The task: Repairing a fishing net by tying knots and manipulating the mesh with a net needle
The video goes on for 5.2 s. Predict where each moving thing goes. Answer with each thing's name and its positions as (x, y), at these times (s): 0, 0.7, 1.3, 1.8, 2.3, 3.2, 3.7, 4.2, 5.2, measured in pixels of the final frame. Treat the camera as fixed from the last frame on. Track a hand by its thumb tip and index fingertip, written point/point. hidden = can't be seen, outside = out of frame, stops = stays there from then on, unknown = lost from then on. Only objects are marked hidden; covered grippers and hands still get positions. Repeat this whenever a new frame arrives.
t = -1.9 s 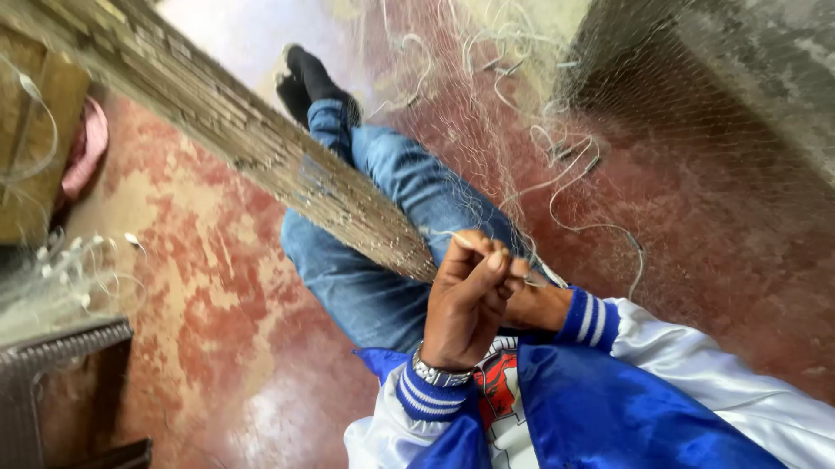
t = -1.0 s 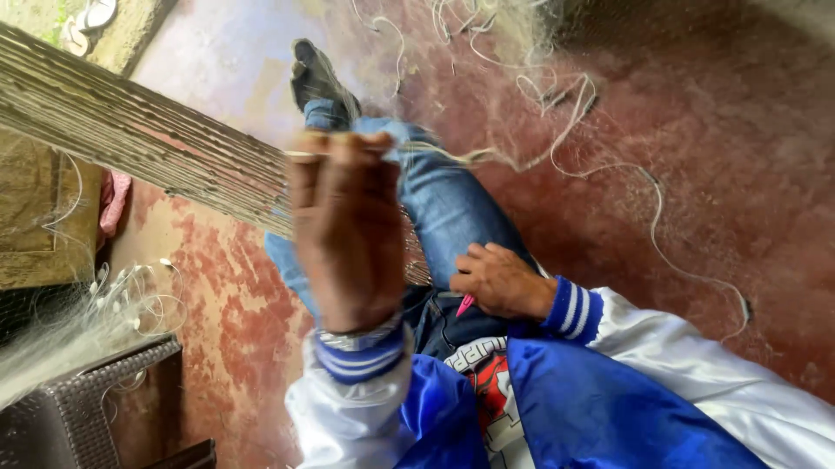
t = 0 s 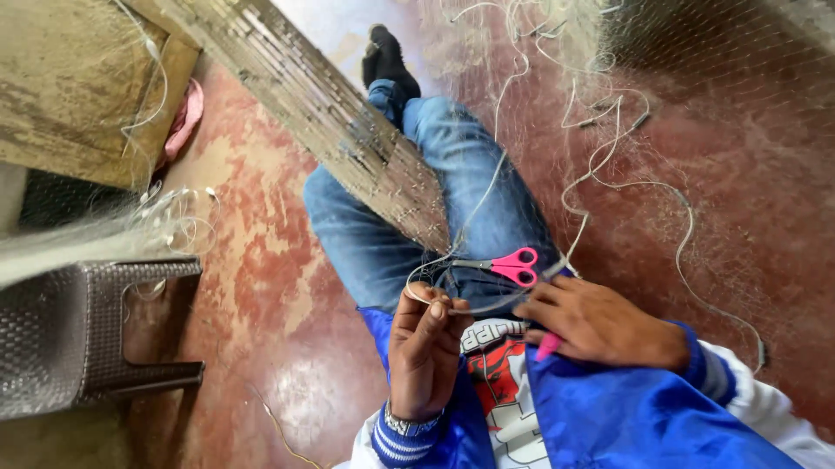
pink net needle: (548, 345) (556, 277) (571, 272) (555, 281) (560, 253) (457, 319) (457, 303) (463, 312) (479, 311)
clear fishing net with weighted white cord: (548, 143) (541, 168) (563, 168) (564, 169) (556, 168) (529, 175) (521, 173) (528, 174) (537, 171)
left hand: (440, 310)/(431, 298) (454, 323)/(452, 308) (463, 322)/(461, 307) (461, 307)/(462, 302) (474, 324)/(461, 313) (465, 327)/(470, 315) (433, 306)/(440, 297) (446, 313)/(448, 302) (455, 320)/(447, 299)
right hand: (531, 341)/(521, 313) (516, 280)/(514, 286) (554, 288)/(553, 254) (560, 287)/(553, 282) (575, 248)/(551, 253) (481, 331)/(470, 312) (505, 331)/(503, 319) (491, 351)/(501, 332) (487, 312)/(489, 311)

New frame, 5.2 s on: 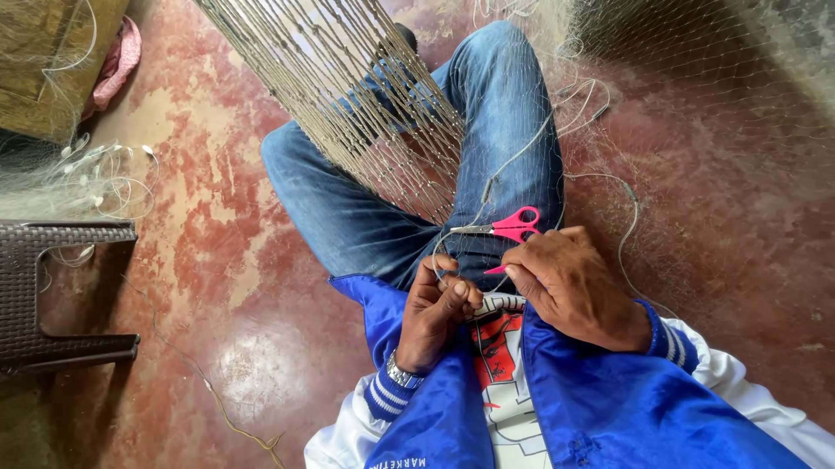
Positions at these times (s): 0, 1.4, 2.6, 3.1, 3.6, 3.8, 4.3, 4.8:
pink net needle: (497, 270) (563, 257) (493, 272) (499, 277) (517, 262) (497, 274) (513, 260) (534, 223)
right hand: (506, 270)/(506, 270) (541, 260)/(528, 246) (473, 290)/(475, 275) (482, 281)/(482, 279) (488, 266)/(489, 268) (478, 278)/(483, 277) (491, 258)/(492, 255) (541, 208)/(516, 233)

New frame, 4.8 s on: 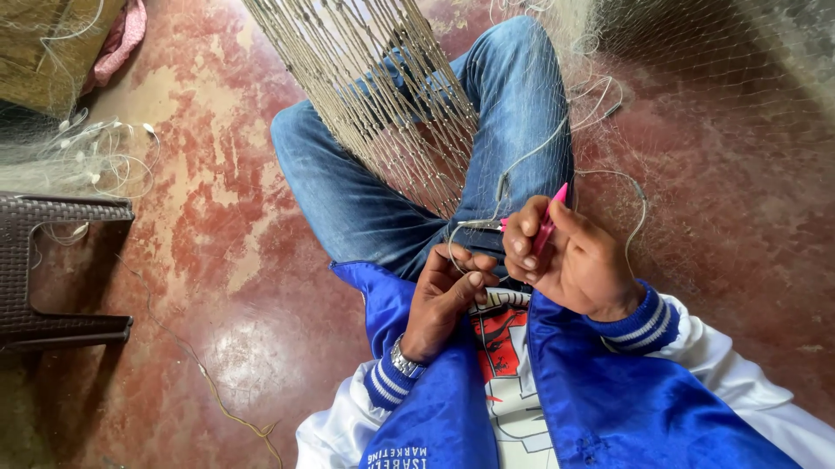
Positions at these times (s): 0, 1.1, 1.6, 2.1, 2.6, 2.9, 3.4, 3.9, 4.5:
pink net needle: (549, 219) (716, 198) (604, 238) (523, 271) (518, 254) (538, 238) (514, 263) (523, 245) (561, 232)
left hand: (475, 275)/(464, 254) (475, 283)/(460, 268) (478, 284)/(463, 268) (480, 277)/(465, 264) (470, 270)/(468, 261) (466, 266)/(463, 253) (474, 268)/(475, 244) (478, 271)/(479, 243) (466, 264)/(467, 243)
right hand: (557, 205)/(530, 228) (725, 193)/(676, 206) (571, 248)/(563, 231) (498, 273)/(501, 271) (498, 262)/(498, 266) (512, 240)/(510, 243) (489, 270)/(491, 273) (496, 259)/(494, 261) (527, 243)/(519, 241)

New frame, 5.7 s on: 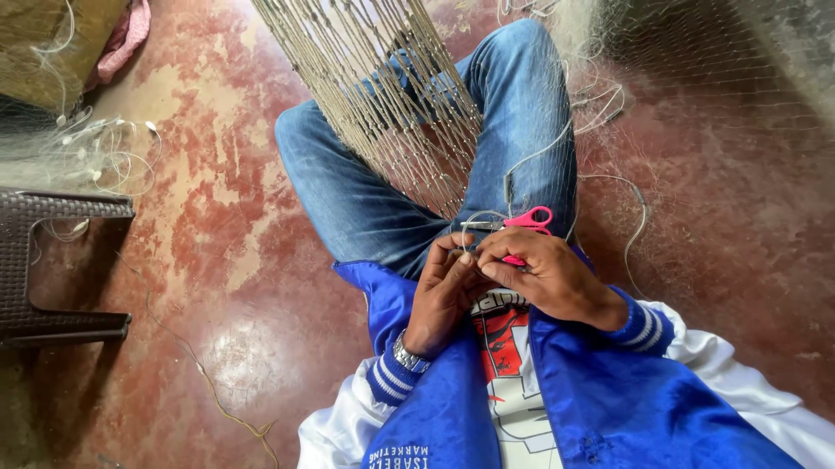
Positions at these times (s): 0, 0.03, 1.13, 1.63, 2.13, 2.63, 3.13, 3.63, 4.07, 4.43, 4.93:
pink net needle: (514, 261) (514, 260) (530, 239) (534, 241) (541, 275) (540, 276) (540, 282) (539, 290) (538, 288) (527, 256) (519, 252)
left hand: (465, 254)/(469, 234) (467, 253)/(470, 235) (495, 269)/(496, 269) (483, 263)/(489, 264) (497, 276)/(499, 274) stops
right hand: (488, 266)/(486, 265) (486, 265)/(486, 265) (500, 255)/(494, 260) (503, 255)/(501, 258) (514, 270)/(515, 273) (515, 269)/(516, 273) (511, 271)/(506, 269) (514, 269)/(513, 274) (514, 268)/(515, 272) (533, 259)/(530, 252) (527, 251)/(522, 240)

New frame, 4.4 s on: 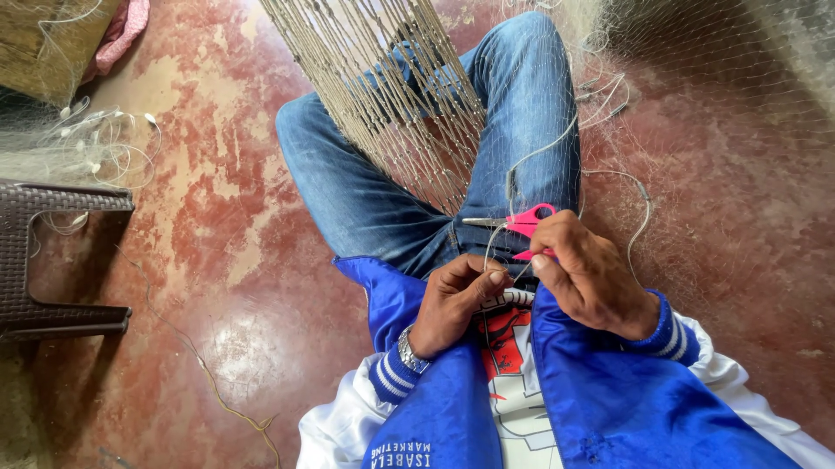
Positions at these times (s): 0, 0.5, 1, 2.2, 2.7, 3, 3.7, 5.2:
pink net needle: (530, 255) (521, 251) (487, 286) (537, 273) (525, 270) (545, 298) (558, 299) (577, 338)
left hand: (503, 275)/(507, 277) (499, 276)/(503, 278) (501, 276)/(504, 277) (489, 266)/(494, 264) (494, 272)/(498, 272) (498, 275)/(502, 277) (492, 279)/(500, 275) (470, 262)/(492, 261)
right hand: (535, 258)/(533, 251) (529, 250)/(525, 239) (500, 285)/(483, 273) (543, 277)/(537, 268) (518, 278)/(520, 250) (532, 312)/(510, 270) (549, 310)/(540, 287) (566, 346)/(559, 344)

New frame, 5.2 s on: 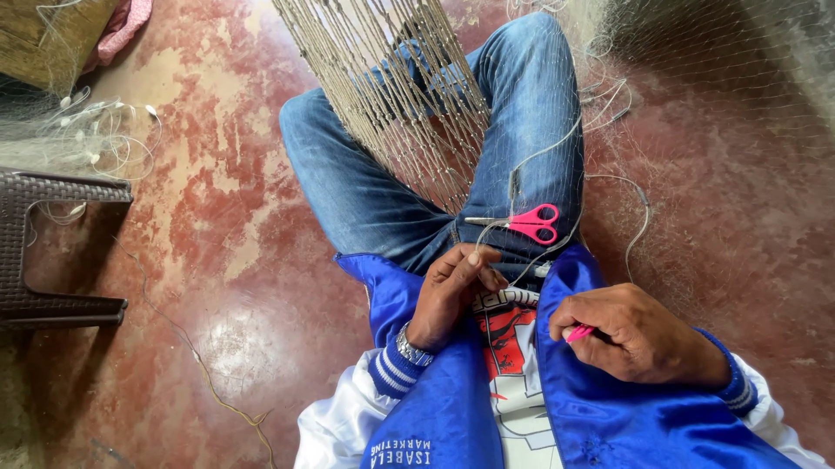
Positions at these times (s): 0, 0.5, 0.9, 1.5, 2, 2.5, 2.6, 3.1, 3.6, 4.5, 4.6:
pink net needle: (579, 334) (586, 325) (596, 323) (592, 339) (580, 358) (567, 373) (563, 377) (525, 364) (642, 276) (694, 234) (704, 235)
clear fishing net with weighted white cord: (581, 130) (578, 131) (578, 132) (577, 133) (577, 132) (579, 133) (580, 133) (584, 132) (582, 131) (593, 133) (598, 131)
left hand: (473, 256)/(495, 256) (471, 253)/(480, 257) (471, 251)/(479, 257) (469, 250)/(479, 256) (473, 252)/(481, 259) (478, 256)/(488, 259) (478, 257)/(489, 259) (484, 257)/(496, 259) (482, 260)/(493, 264) (513, 264)/(524, 258) (522, 260)/(528, 264)
right hand: (569, 341)/(561, 339) (576, 336)/(570, 335) (584, 333)/(578, 333) (585, 348)/(576, 347) (579, 370)/(563, 359) (560, 389)/(553, 373) (557, 390)/(548, 374) (530, 374)/(509, 359) (613, 301)/(586, 289) (664, 253)/(649, 245) (675, 254)/(658, 245)

